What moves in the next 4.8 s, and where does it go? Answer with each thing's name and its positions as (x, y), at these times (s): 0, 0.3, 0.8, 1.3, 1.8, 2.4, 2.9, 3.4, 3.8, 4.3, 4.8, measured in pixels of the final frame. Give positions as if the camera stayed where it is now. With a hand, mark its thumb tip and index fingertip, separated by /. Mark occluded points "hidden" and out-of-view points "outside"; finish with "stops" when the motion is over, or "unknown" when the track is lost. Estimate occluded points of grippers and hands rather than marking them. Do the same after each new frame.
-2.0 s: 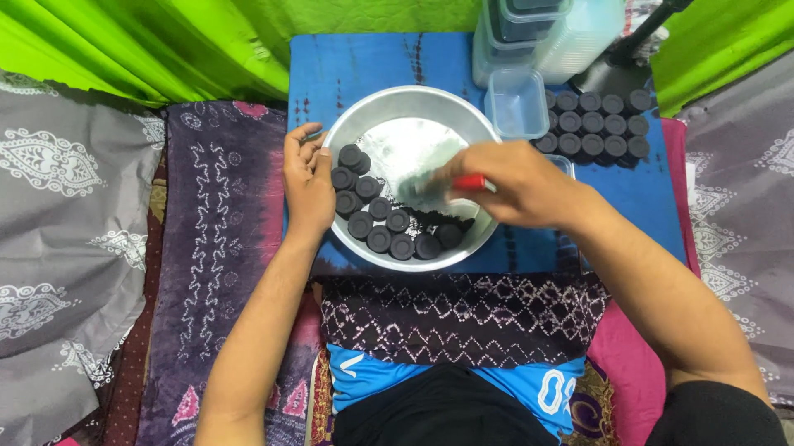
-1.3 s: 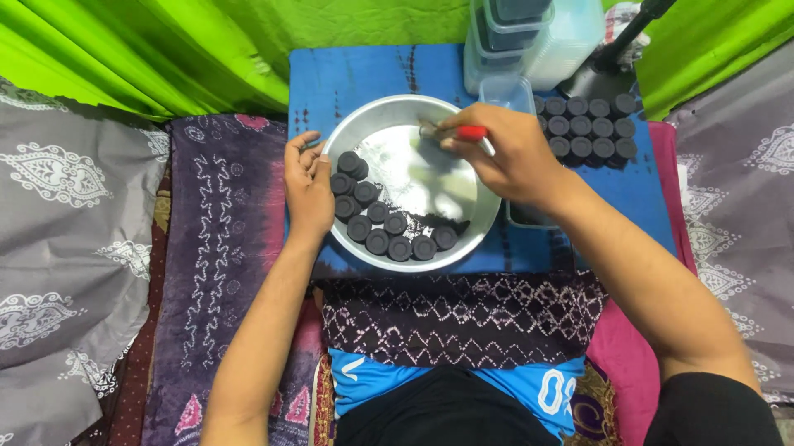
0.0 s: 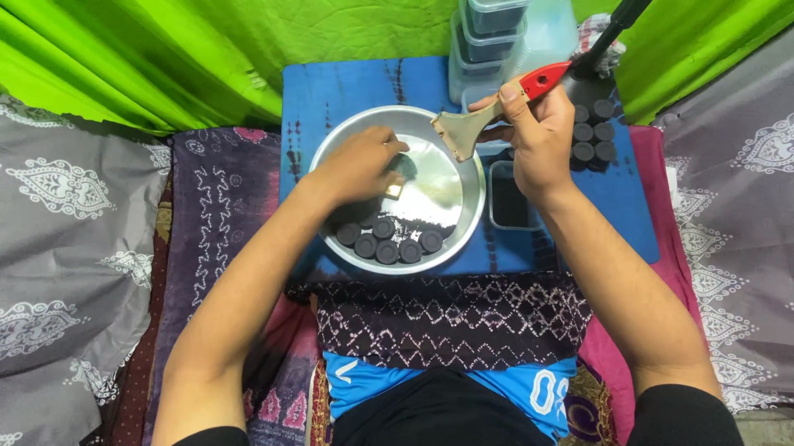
paintbrush with red-tipped handle and green bristles: (478, 124) (481, 131) (473, 135) (447, 147) (454, 147) (461, 150) (459, 151) (455, 154) (446, 150) (425, 141) (376, 155)
left hand: (400, 183)/(407, 150) (396, 179)/(394, 151) (383, 117)/(376, 89) (388, 137)/(383, 117) (401, 153)/(382, 130) (417, 168)/(386, 142) (419, 170)/(388, 145) (412, 171)/(380, 150) (406, 167)/(379, 146) (326, 133)/(322, 130) (324, 149)/(330, 145)
right hand: (506, 86)/(504, 93) (508, 96)/(506, 103) (515, 101)/(515, 103) (499, 118)/(504, 111) (507, 114)/(514, 108) (515, 116)/(524, 109) (512, 119)/(517, 112) (496, 123)/(501, 116) (479, 121)/(483, 115) (427, 136)/(433, 121) (377, 170)/(369, 169)

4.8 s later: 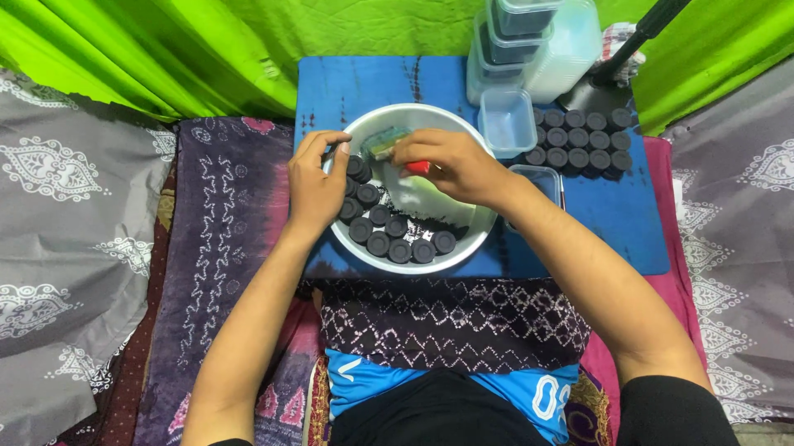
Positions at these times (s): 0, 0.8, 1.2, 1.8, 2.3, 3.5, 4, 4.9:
paintbrush with red-tipped handle and green bristles: (399, 152) (435, 167) (418, 182) (450, 206) (445, 215) (453, 150) (405, 151) (395, 140)
left hand: (344, 144)/(350, 139) (353, 149)/(354, 143) (352, 149)/(353, 142) (378, 165)/(376, 162) (386, 165)/(379, 169) (379, 155)/(379, 153) (341, 135)/(344, 120) (346, 137)/(345, 120)
right hand: (400, 167)/(392, 166) (441, 185)/(431, 180) (431, 199)/(422, 204) (458, 226)/(451, 225) (446, 225)/(442, 219) (454, 161)/(451, 153) (409, 162)/(408, 165) (387, 142)/(392, 139)

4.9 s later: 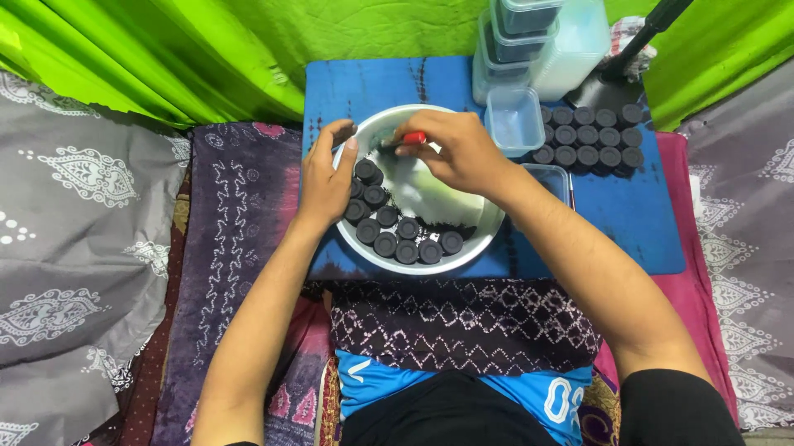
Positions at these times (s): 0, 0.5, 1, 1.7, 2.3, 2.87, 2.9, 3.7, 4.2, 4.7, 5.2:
paintbrush with red-tipped handle and green bristles: (399, 142) (397, 146) (425, 136) (439, 185) (451, 209) (460, 203) (459, 210) (471, 211) (444, 154) (478, 228) (423, 151)
left hand: (352, 141)/(351, 123) (353, 140)/(351, 121) (352, 140)/(348, 122) (355, 140)/(350, 122) (359, 143)/(353, 126) (359, 142)/(355, 127) (359, 143)/(355, 127) (360, 142)/(355, 127) (365, 145)/(358, 127) stops
right hand: (392, 145)/(396, 142) (397, 152)/(397, 149) (419, 142)/(433, 139) (440, 199)/(441, 197) (454, 220)/(454, 215) (461, 215)/(464, 212) (460, 223)/(463, 220) (471, 221)/(470, 213) (445, 166)/(441, 160) (484, 241)/(476, 245) (430, 165)/(420, 164)

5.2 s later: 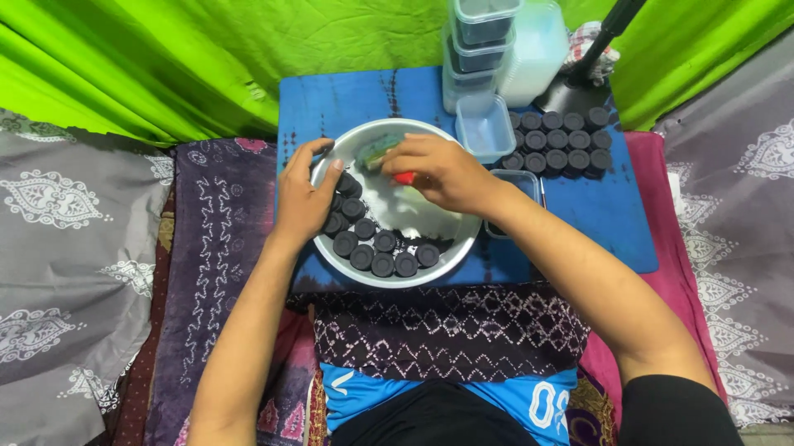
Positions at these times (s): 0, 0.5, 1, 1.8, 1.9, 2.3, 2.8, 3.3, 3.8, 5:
paintbrush with red-tipped handle and green bristles: (388, 162) (434, 229) (434, 182) (439, 200) (438, 215) (491, 176) (548, 139) (558, 163) (507, 181) (463, 162)
left hand: (339, 161)/(332, 142) (334, 161)/(329, 142) (335, 160)/(331, 143) (335, 160)/(332, 145) (336, 161)/(332, 145) (335, 158)/(331, 143) (332, 155)/(331, 143) (362, 170)/(364, 163) (489, 205)/(470, 165) (466, 172)/(468, 179)
right hand: (397, 176)/(385, 175) (444, 249)/(437, 249) (439, 200)/(431, 199) (438, 217)/(434, 203) (434, 233)/(429, 218) (513, 166)/(521, 161) (622, 122)/(602, 120) (635, 160)/(614, 157) (573, 200)/(561, 191) (484, 225)/(481, 206)

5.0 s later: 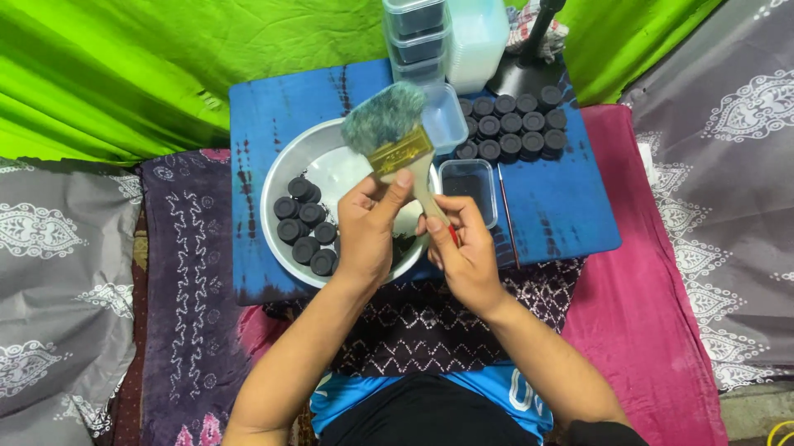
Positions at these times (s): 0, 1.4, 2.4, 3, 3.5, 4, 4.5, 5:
paintbrush with red-tipped handle and green bristles: (404, 157) (337, 99) (307, 111) (303, 121) (297, 114) (304, 92) (287, 91) (283, 91)
left hand: (405, 168)/(412, 174) (317, 115)/(324, 107) (301, 126)/(293, 116) (299, 136)/(290, 127) (294, 129)/(292, 121) (298, 107)/(296, 97) (286, 106)/(282, 94) (281, 107)/(279, 94)
right hand: (434, 219)/(430, 199) (505, 170)/(504, 155) (436, 152)/(431, 147) (436, 153)/(431, 151) (481, 89)/(479, 66) (431, 52)/outside (392, 47)/outside (394, 13)/outside

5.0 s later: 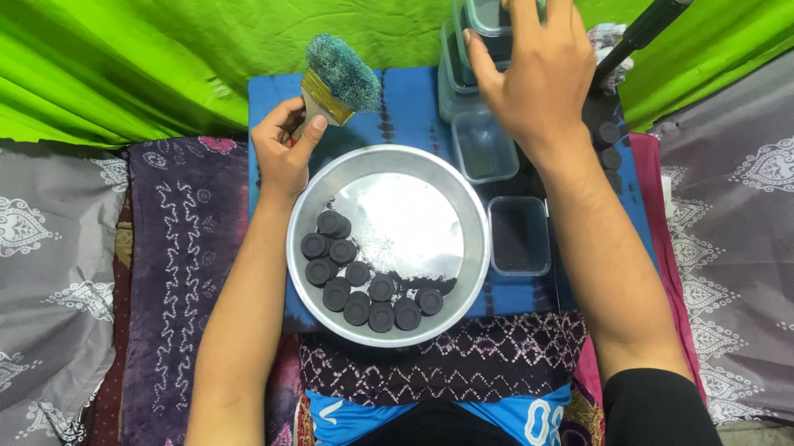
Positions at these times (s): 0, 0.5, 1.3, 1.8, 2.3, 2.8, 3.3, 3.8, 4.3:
paintbrush with red-tipped handle and green bristles: (325, 99) (322, 93) (308, 86) stops
clear lidded plastic container of black discs: (502, 15) (461, 29) (383, 94) (386, 103) (369, 113) stops
clear lidded plastic container of black discs: (484, 64) (484, 64) (484, 64) (484, 64) (490, 40) (458, 40) (392, 81) stops
left hand: (323, 118)/(318, 101) (318, 113)/(314, 99) (306, 105)/(302, 92) stops
right hand: (475, 31)/(511, 15) (417, 55)/(474, 39) (391, 128)/(408, 118) (403, 141)/(410, 135) (445, 72)/(452, 6) (425, 52)/(423, 19) (372, 124)/(368, 88) (373, 132)/(370, 89) (469, 103)/(480, 85)

